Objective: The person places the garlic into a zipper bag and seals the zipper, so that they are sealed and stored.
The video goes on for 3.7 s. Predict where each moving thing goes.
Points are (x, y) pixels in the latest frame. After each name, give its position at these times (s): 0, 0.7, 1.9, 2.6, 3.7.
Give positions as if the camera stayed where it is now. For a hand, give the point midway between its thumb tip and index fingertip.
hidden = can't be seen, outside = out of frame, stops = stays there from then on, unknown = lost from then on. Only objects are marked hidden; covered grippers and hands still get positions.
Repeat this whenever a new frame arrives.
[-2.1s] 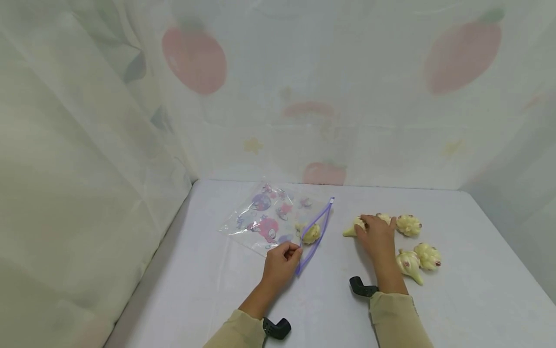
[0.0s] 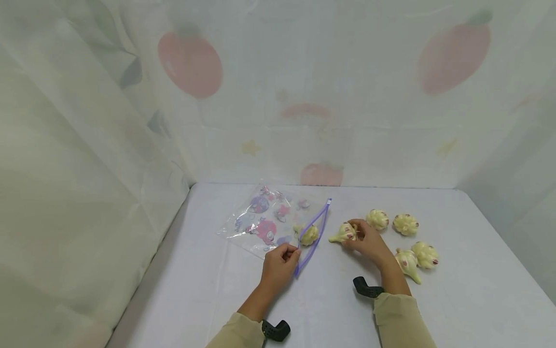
garlic bulb: (347, 232) (348, 231) (332, 228) (323, 229) (310, 231)
right hand: (341, 234) (339, 230) (322, 227) (316, 229) (307, 233)

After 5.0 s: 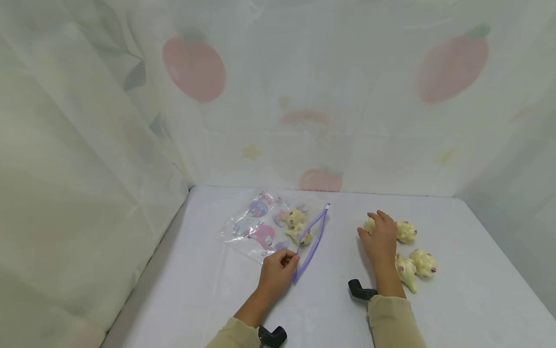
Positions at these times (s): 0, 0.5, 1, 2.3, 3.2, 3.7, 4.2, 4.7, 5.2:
garlic bulb: (370, 225) (366, 228) (361, 233) (358, 227) (361, 228) (362, 227) (360, 227) (357, 228) (352, 229)
right hand: (360, 222) (356, 227) (354, 232) (355, 221) (351, 227) stops

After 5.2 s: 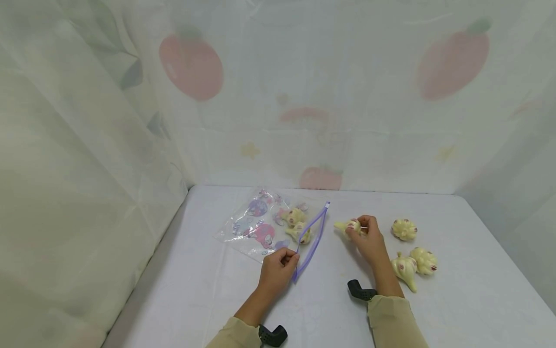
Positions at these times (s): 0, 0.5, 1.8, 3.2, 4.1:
garlic bulb: (352, 228) (347, 230) (320, 238) (311, 237) (301, 228)
right hand: (349, 224) (344, 228) (316, 236) (307, 239) (306, 239)

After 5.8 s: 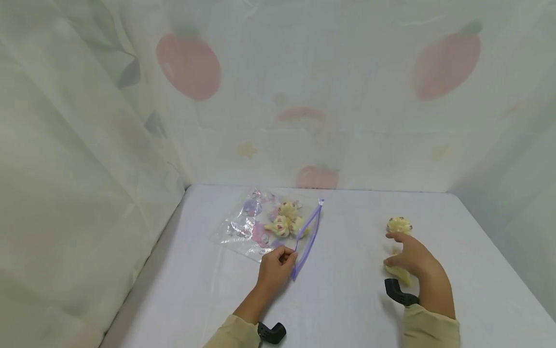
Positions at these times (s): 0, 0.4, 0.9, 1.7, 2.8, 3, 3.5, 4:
garlic bulb: (396, 269) (382, 257) (366, 249) (357, 238) (355, 239) (352, 239) (343, 241) (334, 237)
right hand: (381, 250) (368, 247) (351, 249) (348, 241) (347, 237) (346, 240) (334, 242) (329, 235)

